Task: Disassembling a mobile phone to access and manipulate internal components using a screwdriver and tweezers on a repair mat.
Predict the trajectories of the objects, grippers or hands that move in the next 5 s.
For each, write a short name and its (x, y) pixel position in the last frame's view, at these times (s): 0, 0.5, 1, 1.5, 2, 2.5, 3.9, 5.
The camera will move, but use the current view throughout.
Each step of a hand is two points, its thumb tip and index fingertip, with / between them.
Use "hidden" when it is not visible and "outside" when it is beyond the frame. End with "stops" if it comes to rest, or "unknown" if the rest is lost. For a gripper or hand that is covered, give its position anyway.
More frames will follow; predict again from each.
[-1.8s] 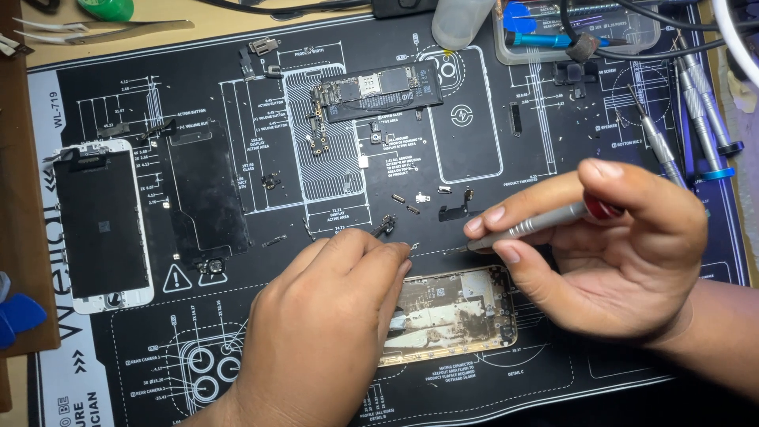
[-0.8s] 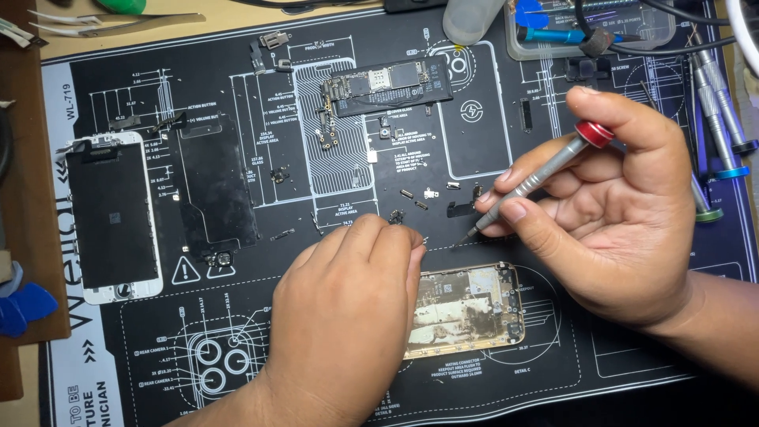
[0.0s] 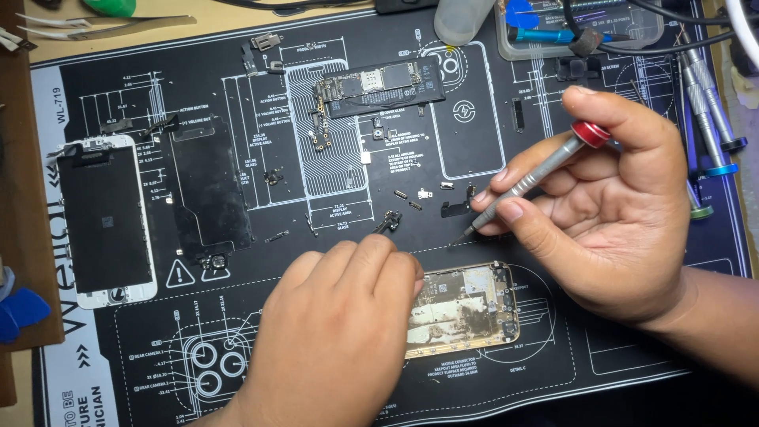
silver screwdriver with red cap: (531, 179) (533, 181) (531, 183) (530, 183) (522, 186) (512, 179) (520, 183) (505, 264)
gold phone rear housing: (440, 310) (446, 309) (444, 307) (445, 309) (443, 308) (441, 310) (446, 310) (456, 317)
left hand: (408, 270)/(400, 290) (405, 281)/(402, 322) (393, 270)/(399, 303) (400, 272)/(402, 299) (398, 271)/(398, 307) (390, 272)/(393, 312) (403, 271)/(400, 302) (414, 271)/(397, 326)
right hand: (510, 208)/(573, 104) (510, 210)/(576, 105) (509, 212)/(572, 110) (509, 212)/(572, 110) (500, 219)/(552, 110) (494, 208)/(537, 102) (499, 212)/(547, 105) (472, 286)/(536, 240)

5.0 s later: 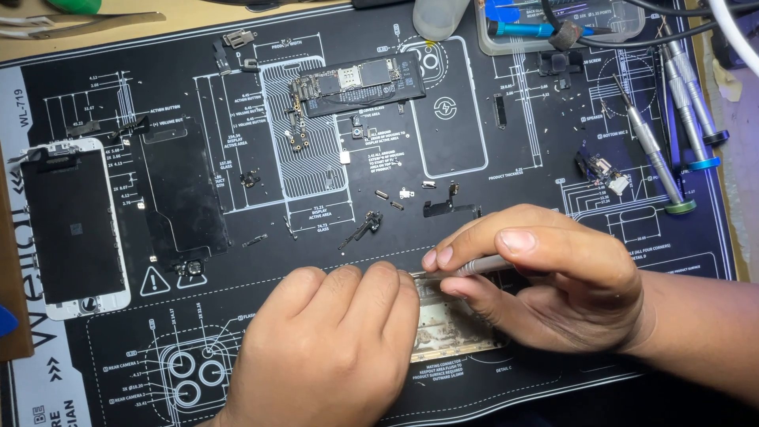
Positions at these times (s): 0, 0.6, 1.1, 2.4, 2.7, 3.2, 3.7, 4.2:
silver screwdriver with red cap: (484, 264) (475, 270) (470, 279) (462, 293) (457, 293) (457, 280) (458, 289) (454, 301)
gold phone rear housing: (436, 320) (422, 318) (415, 322) stops
left hand: (393, 274)/(378, 330) (359, 280)/(365, 317) (368, 296)/(371, 307) (361, 295)/(368, 305) (359, 296)/(366, 307) (355, 298)/(367, 306) stops
right hand: (454, 287)/(513, 241) (448, 284)/(505, 254) (443, 291)/(501, 263) (448, 296)/(477, 300) (441, 298)/(467, 305) (440, 295)/(478, 267) (446, 302)/(416, 272) (468, 329)/(417, 286)

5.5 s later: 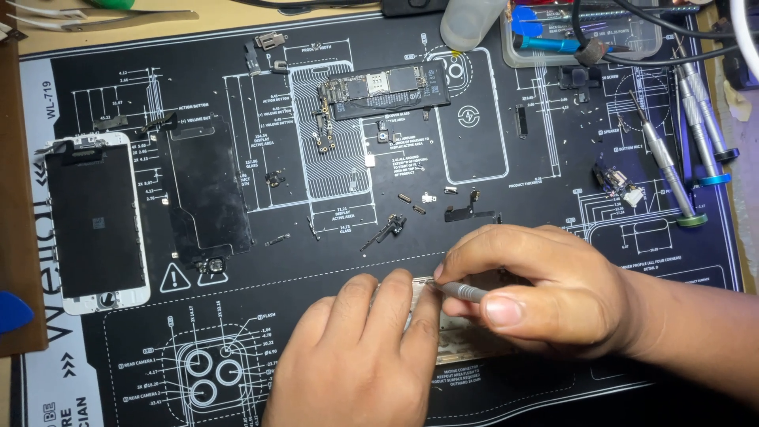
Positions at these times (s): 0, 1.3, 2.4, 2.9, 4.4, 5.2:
silver screwdriver with red cap: (470, 293) (468, 288) (475, 296) (490, 281) (493, 286) (488, 293)
left hand: (417, 307)/(426, 282) (417, 307)/(425, 280) (410, 308)/(414, 297) (374, 298)/(382, 309) (381, 289)/(387, 302) (396, 289)/(398, 278)
right hand: (490, 310)/(450, 277) (457, 301)/(461, 273) (472, 306)/(451, 276) (490, 294)/(537, 275) (483, 293)/(538, 284) (475, 301)/(462, 272)

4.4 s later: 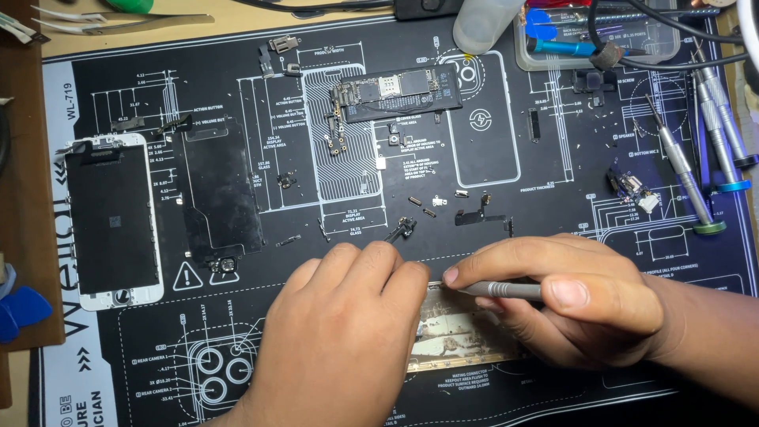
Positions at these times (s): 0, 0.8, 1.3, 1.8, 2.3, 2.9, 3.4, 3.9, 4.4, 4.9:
silver screwdriver with red cap: (506, 289) (501, 298) (716, 392) (583, 364) (561, 343) (612, 243) outside outside outside outside
left hand: (391, 290)/(398, 303) (406, 290)/(409, 279) (389, 388)/(372, 316) (405, 384)/(375, 290) (396, 389)/(378, 320) (393, 397)/(374, 323) (406, 322)/(377, 306) (402, 309)/(380, 317) (414, 198)/(413, 208) (430, 190)/(430, 195)
right hand: (495, 296)/(552, 288) (487, 304)/(473, 274) (581, 323)/(613, 298) (531, 367)/(544, 327) (498, 316)/(480, 286) (543, 203)/(531, 183) (750, 270)/(670, 265) outside outside/(675, 223) (747, 243)/(701, 260)

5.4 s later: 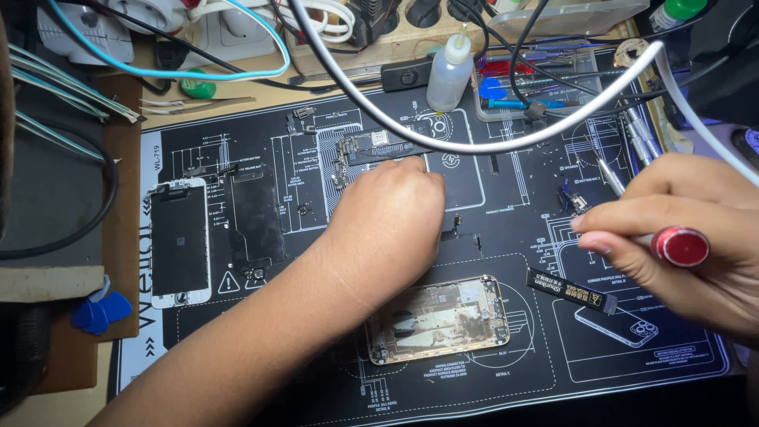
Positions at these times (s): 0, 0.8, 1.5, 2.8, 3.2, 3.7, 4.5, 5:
silver screwdriver with red cap: (650, 241) (545, 219) (459, 351) (570, 244) stops
gold phone rear housing: (436, 319) (436, 319) (436, 319) (429, 325) (421, 323) stops
left hand: (410, 216)/(417, 212) (415, 234)/(408, 241) (394, 314)/(390, 319) (380, 299)/(377, 302) (388, 303)/(381, 310) (379, 296)/(379, 293) (376, 298)/(369, 309) (354, 307)/(358, 319)
right hand: (597, 241)/(578, 226) (603, 236)/(562, 230) (454, 318)/(431, 302) (409, 308)/(397, 291) (403, 308)/(393, 289) (398, 297)/(403, 290) (392, 296)/(401, 288) (398, 297)/(401, 281)

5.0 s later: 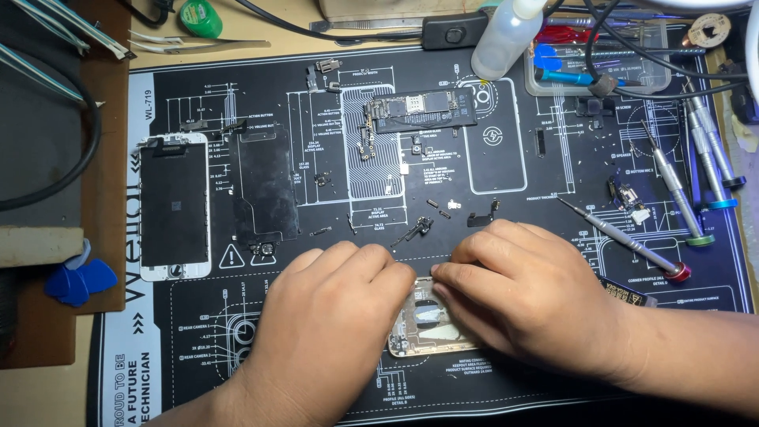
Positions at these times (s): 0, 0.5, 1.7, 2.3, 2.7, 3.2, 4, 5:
gold phone rear housing: (454, 319) (463, 323) (468, 337) (464, 356) (459, 353) (458, 348) (462, 340) (470, 332)
left hand: (378, 294)/(383, 307) (387, 274)/(397, 309) (387, 298)/(396, 328) (422, 309)/(410, 316) (409, 303)/(405, 309) (419, 314)/(413, 313) (417, 301)/(388, 318) (409, 287)/(397, 279)
right hand: (434, 287)/(437, 269) (450, 278)/(458, 282) (452, 288)/(456, 301) (441, 312)/(446, 315) (441, 310)/(459, 310) (441, 305)/(470, 312) (438, 301)/(448, 293) (517, 257)/(549, 245)

